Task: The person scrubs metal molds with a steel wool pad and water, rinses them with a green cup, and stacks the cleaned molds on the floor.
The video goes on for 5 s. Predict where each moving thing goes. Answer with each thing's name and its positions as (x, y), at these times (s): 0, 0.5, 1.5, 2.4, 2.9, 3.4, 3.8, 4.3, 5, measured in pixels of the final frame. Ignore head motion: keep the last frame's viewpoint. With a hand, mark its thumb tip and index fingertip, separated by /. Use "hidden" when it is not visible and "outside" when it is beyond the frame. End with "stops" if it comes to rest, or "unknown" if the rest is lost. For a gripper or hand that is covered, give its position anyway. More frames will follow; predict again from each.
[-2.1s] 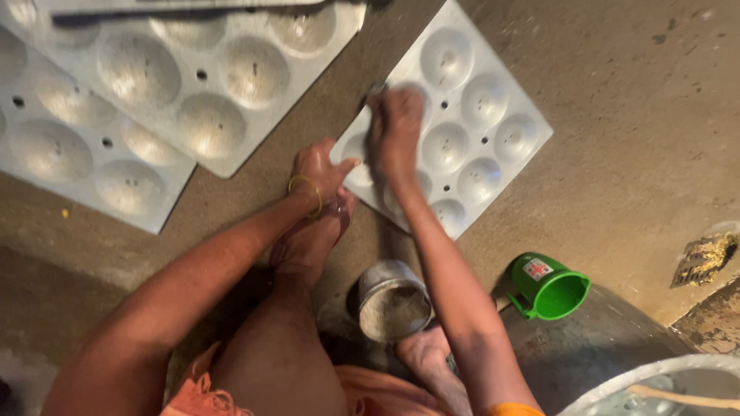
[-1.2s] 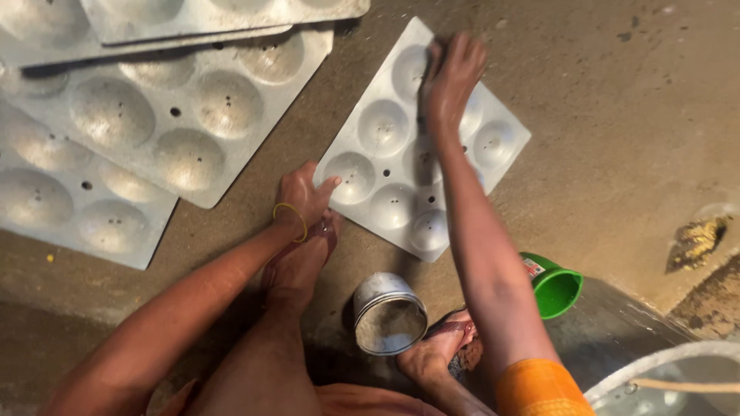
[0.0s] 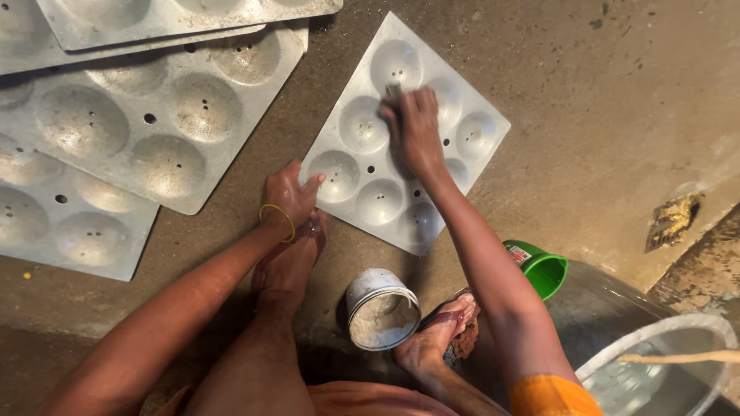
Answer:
steel wool pad: (393, 92) (447, 110) (473, 126) (395, 169) (415, 139) (380, 95) (321, 192) (341, 180) (360, 177)
left hand: (323, 176)/(307, 175) (324, 174)/(306, 176) (316, 174)/(301, 175) (313, 172)/(300, 173) (315, 171)/(306, 169) (310, 162)/(310, 175) (305, 158)/(313, 173) (303, 155)/(311, 172) (318, 166)/(306, 157)
right hand: (386, 107)/(394, 101) (430, 108)/(440, 106) (469, 129)/(473, 128) (390, 168)/(389, 161) (399, 145)/(408, 140) (365, 117)/(370, 113) (329, 203)/(327, 190) (336, 191)/(332, 178) (351, 200)/(355, 190)

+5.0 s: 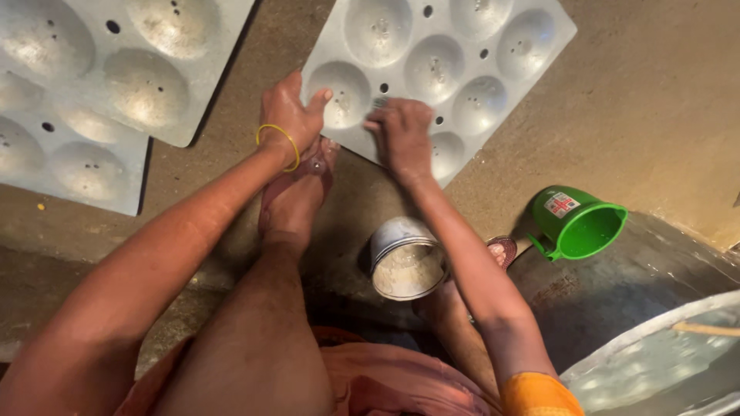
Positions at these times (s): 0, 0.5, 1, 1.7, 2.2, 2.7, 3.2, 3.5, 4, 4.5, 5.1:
square metal mold tray with nine cups: (434, 67) (429, 67) (427, 66) (441, 42) (417, 54) (446, 80) (479, 109) (420, 79) (415, 105) (415, 100) (416, 106)
steel wool pad: (379, 106) (369, 129) (489, 82) (445, 131) hidden hidden hidden hidden (348, 65) (399, 53) (533, 35)
left hand: (328, 92)/(316, 81) (322, 92)/(311, 83) (322, 92)/(309, 83) (337, 73)/(321, 70) (348, 28)/(331, 11) (407, 83)/(403, 53) (402, 100)/(403, 91) (346, 68)/(347, 71) (322, 99)/(321, 94) (354, 123)/(324, 91) (362, 133)/(321, 94)
right hand: (368, 134)/(373, 122) (376, 152)/(374, 140) (468, 101)/(478, 98) (441, 149)/(441, 146) (395, 127)/(388, 110) (347, 106)/(356, 79) outside (340, 19)/(342, 2) (344, 87)/(351, 74) (392, 67)/(407, 58) (516, 31)/(521, 31)

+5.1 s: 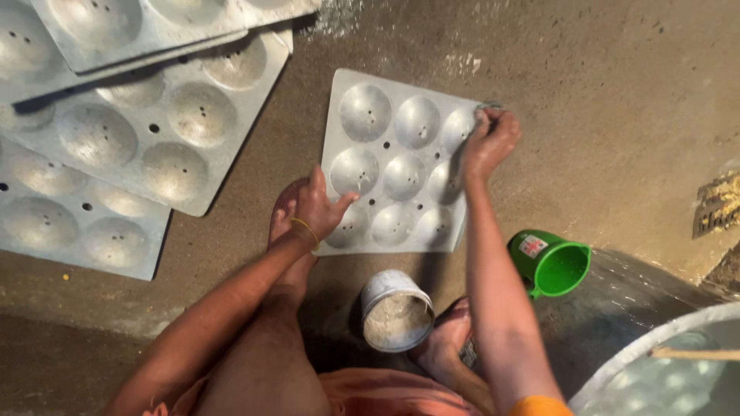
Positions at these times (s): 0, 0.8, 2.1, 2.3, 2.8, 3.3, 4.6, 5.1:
square metal mold tray with nine cups: (401, 171) (413, 188) (417, 188) (417, 187) (432, 104) (414, 100) (382, 138) (386, 139)
steel wool pad: (490, 111) (463, 113) (354, 147) (349, 194) (378, 161) hidden hidden hidden
left hand: (356, 197)/(319, 166) (342, 179)/(330, 177) (336, 172)/(337, 175) (353, 160)/(359, 169) (358, 92)/(366, 119) (336, 105)/(349, 113) (306, 162)/(316, 166) (308, 159)/(317, 163)
right hand: (476, 108)/(480, 109) (451, 108)/(463, 89) (349, 167)/(353, 160) (339, 208)/(345, 197) (353, 194)/(360, 185) (376, 205)/(380, 206) (338, 164)/(328, 132) (362, 201)/(353, 171)

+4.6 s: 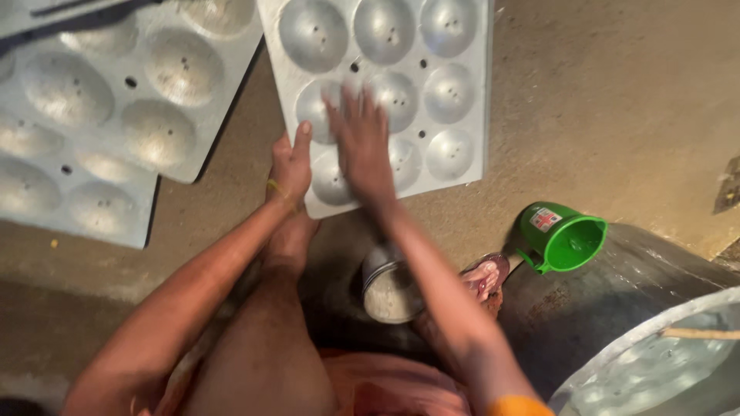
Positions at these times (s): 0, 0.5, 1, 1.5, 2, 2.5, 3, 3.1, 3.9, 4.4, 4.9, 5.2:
square metal mold tray with nine cups: (387, 99) (392, 100) (381, 101) (375, 103) (379, 101) (379, 103) (375, 102) (375, 102) (372, 105) (375, 102) stops
left hand: (305, 125)/(316, 129) (307, 122)/(316, 126) (295, 125)/(302, 130) (294, 127)/(292, 118) (323, 142)/(299, 117) (324, 139)/(299, 117) (320, 140)/(295, 120) (319, 139)/(295, 119) (316, 142)/(292, 121) (320, 139)/(296, 117) stops
right hand: (339, 127)/(328, 91) (365, 168)/(356, 135) (412, 105)/(408, 67) (437, 21)/outside (463, 105)/(457, 85) (460, 158)/(456, 125) outside (471, 41)/(470, 9) (437, 42)/outside (445, 106)/(456, 70) (365, 142)/(352, 109) (371, 61)/(355, 29)

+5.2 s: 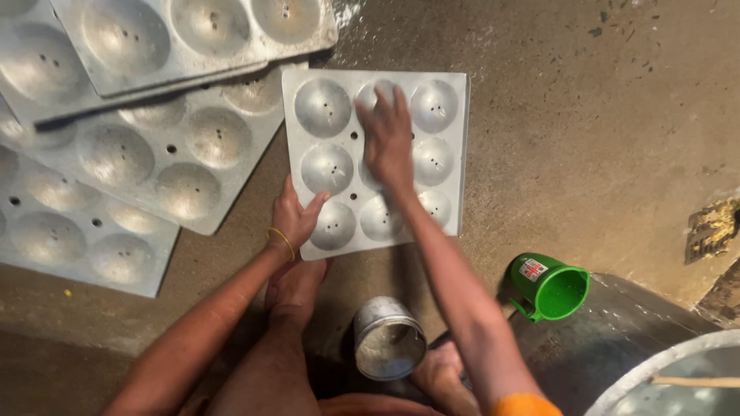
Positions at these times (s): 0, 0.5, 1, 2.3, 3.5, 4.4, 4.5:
square metal mold tray with nine cups: (379, 162) (386, 162) (387, 163) (398, 169) (375, 133) (397, 120) (397, 120)
green plastic cup: (549, 287) (549, 287) (549, 287) (549, 287) (549, 287) (513, 273) (462, 274)
left hand: (327, 194)/(308, 174) (310, 179)/(311, 180) (299, 175)/(312, 184) (336, 134)/(333, 134) (340, 94)/(330, 96) (350, 177)/(327, 141) (381, 208)/(393, 172)
right hand: (374, 131)/(362, 106) (355, 224)/(348, 190) (331, 172)/(316, 141) (384, 72)/(380, 54) (432, 105)/(440, 76) (496, 297)/(496, 276) (451, 296)/(453, 278)

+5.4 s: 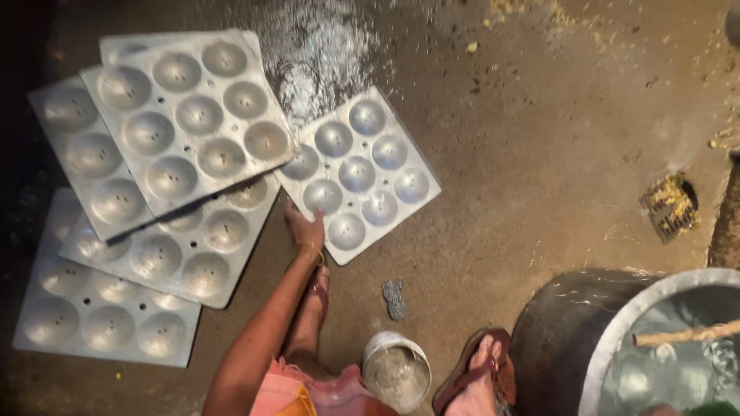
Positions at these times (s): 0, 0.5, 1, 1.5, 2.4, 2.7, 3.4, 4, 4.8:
square metal mold tray with nine cups: (357, 173) (377, 177) (400, 205) (417, 134) (372, 221) (374, 221) (363, 235) (362, 222) (354, 215)
green plastic cup: (708, 410) hidden hidden hidden (473, 304) outside (689, 413) (352, 295) (496, 293)
left hand: (321, 206)/(290, 196) (338, 197)/(341, 200) (372, 193)/(367, 196) (390, 183)/(388, 170) (350, 237)/(349, 203) (331, 216)/(305, 194) (318, 235)/(302, 218) (366, 232)/(352, 197) (305, 251)/(279, 222)
right hand: (602, 384)/(623, 390) (465, 341)/(471, 334) unknown

